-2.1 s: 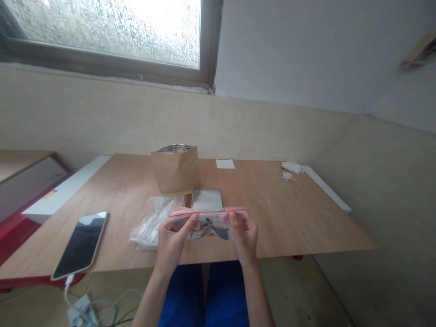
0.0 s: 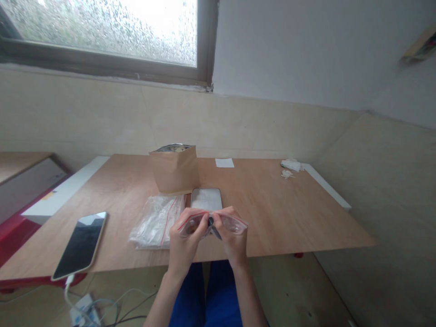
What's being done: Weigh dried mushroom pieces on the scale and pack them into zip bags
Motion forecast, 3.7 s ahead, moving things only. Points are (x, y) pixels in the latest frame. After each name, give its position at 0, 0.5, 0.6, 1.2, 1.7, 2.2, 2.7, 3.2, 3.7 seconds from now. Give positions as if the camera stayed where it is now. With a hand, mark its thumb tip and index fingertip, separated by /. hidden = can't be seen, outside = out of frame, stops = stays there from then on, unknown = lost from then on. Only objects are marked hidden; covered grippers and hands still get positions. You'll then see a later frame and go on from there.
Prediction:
clear zip bag with dark mushroom pieces: (212, 226) (211, 227) (211, 228) (203, 231) (221, 217) (249, 202) (253, 196) stops
brown kraft paper pouch: (175, 169) (175, 169) (175, 169) (175, 169) (175, 169) (175, 169) (178, 176) (180, 185) (180, 186)
right hand: (215, 214)/(214, 217) (215, 214)/(214, 216) (216, 214)/(213, 216) (234, 204)/(218, 217) (249, 194)/(236, 209) (258, 194)/(262, 189) (241, 190)/(242, 184) (176, 198)/(175, 193) (176, 201)/(173, 195)

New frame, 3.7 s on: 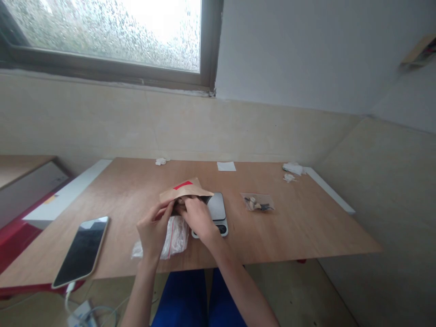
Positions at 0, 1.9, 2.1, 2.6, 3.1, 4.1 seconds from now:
round cream mushroom piece: hidden hidden hidden (185, 201) (217, 196) (204, 201)
left hand: (174, 205)/(173, 201) (173, 207)/(173, 203) (171, 205)/(171, 202) (169, 200)/(168, 197) (163, 190)/(162, 190) (163, 190)/(161, 190)
right hand: (179, 206)/(176, 199) (181, 205)/(169, 202) (185, 207)/(172, 205) (191, 212)/(182, 200) (218, 203)/(219, 192) (214, 202)/(215, 196)

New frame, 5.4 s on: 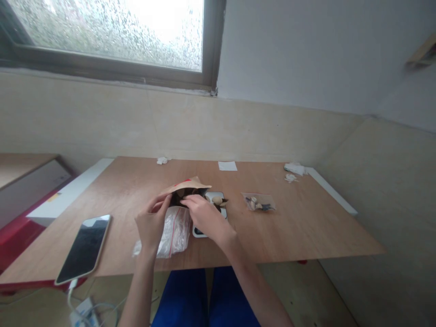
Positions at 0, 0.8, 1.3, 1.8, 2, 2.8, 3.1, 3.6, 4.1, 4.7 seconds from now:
brown kraft paper pouch: (185, 190) (185, 190) (182, 185) (181, 181) (182, 183) (181, 183) (179, 171) stops
clear zip bag with red seal and small label: hidden hidden hidden hidden hidden hidden hidden (176, 220) (192, 215) (190, 204)
brown mushroom slice: hidden (188, 199) (202, 211) stops
left hand: (171, 197)/(170, 196) (171, 197)/(170, 195) (163, 182)/(165, 185) (162, 184)/(153, 182) (163, 186)/(157, 184) (163, 187)/(158, 191) unknown
right hand: (190, 207)/(179, 205) (193, 211)/(187, 208) (206, 221)/(205, 218) (214, 215)/(207, 213) (225, 219)/(217, 216) (228, 224)/(219, 221) (230, 224)/(222, 221) (228, 226)/(220, 224) (201, 218)/(199, 221) (224, 203)/(222, 200)

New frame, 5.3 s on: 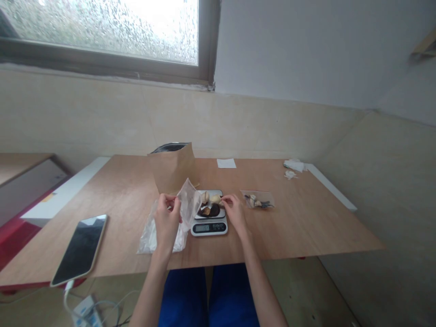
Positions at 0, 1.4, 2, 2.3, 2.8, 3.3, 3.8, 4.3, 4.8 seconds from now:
clear zip bag with red seal and small label: (189, 203) (189, 205) (185, 205) (189, 208) (190, 208) (187, 209) stops
pale mushroom piece with dark tip: (216, 199) (187, 217) (184, 216) hidden hidden hidden hidden hidden hidden
round cream mushroom piece: (205, 197) (205, 197) (205, 197) (205, 197) (205, 197) (205, 197) (204, 194) (192, 206) (186, 208)
brown mushroom slice: (199, 210) (199, 210) (216, 210) (203, 208) (193, 217) (185, 224) (182, 224) hidden hidden
left hand: (179, 198)/(176, 203) (178, 198)/(175, 203) (175, 199)/(171, 204) (180, 200)/(177, 205) (180, 201)/(177, 207) (177, 202)/(173, 207) (173, 201)/(169, 207) (180, 202)/(177, 207) (188, 207)/(184, 211)
right hand: (224, 200)/(221, 201) (215, 205)/(209, 201) (218, 206)/(215, 207) (210, 201)/(207, 199) (190, 219)/(186, 225) (209, 197)/(201, 197) (199, 197)/(200, 190) (188, 212)/(186, 198) (184, 210)/(178, 210)

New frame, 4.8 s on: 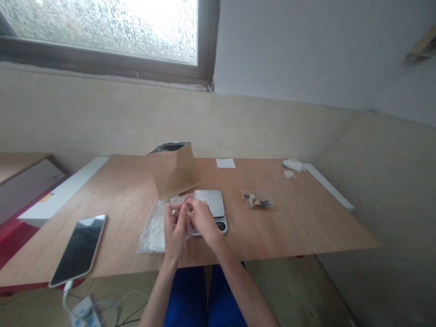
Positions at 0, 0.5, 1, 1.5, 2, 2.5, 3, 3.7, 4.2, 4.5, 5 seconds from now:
clear zip bag with red seal and small label: (185, 211) (183, 211) (184, 211) (186, 213) (187, 213) (181, 203) (199, 214) (200, 218) (204, 218) stops
dark mushroom slice: (206, 211) (206, 210) (209, 198) (187, 201) (183, 200) (179, 199) hidden hidden hidden hidden hidden
left hand: (188, 206)/(184, 211) (174, 203)/(170, 207) (174, 202)/(174, 198) (181, 200)/(178, 202) (183, 203)/(179, 205) (174, 200)/(171, 203) (172, 205)/(175, 202) (177, 206)/(180, 208) (182, 208)/(183, 209) (180, 207)/(182, 208) (178, 208)/(178, 211)
right hand: (184, 210)/(177, 210) (205, 208)/(201, 204) (209, 202)/(206, 197) (187, 205)/(184, 203) (186, 202)/(182, 205) (186, 225)/(193, 203) (213, 206)/(205, 206) (222, 210)/(213, 205) (232, 202)/(222, 206) (234, 202)/(230, 205) (239, 202)/(230, 206)

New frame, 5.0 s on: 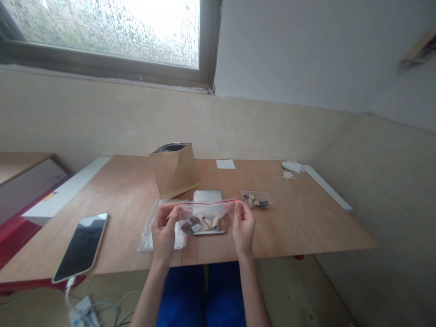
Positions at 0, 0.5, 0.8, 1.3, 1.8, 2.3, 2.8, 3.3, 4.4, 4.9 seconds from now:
left hand: (179, 207)/(179, 209) (176, 205)/(176, 207) (180, 207)/(182, 209) (182, 205)/(183, 207) (186, 209)/(187, 214) (188, 208)/(188, 214) (187, 209)/(187, 215) (191, 208)/(190, 212) (193, 212)/(191, 214) (197, 213)/(197, 214)
right hand: (238, 201)/(230, 205) (229, 202)/(224, 205) (229, 203)/(225, 206) (230, 204)/(227, 206) (227, 204)/(224, 207) (219, 208)/(217, 209) (217, 211)/(218, 210) (221, 210)/(222, 208) (216, 212)/(215, 213) (216, 212)/(215, 212)

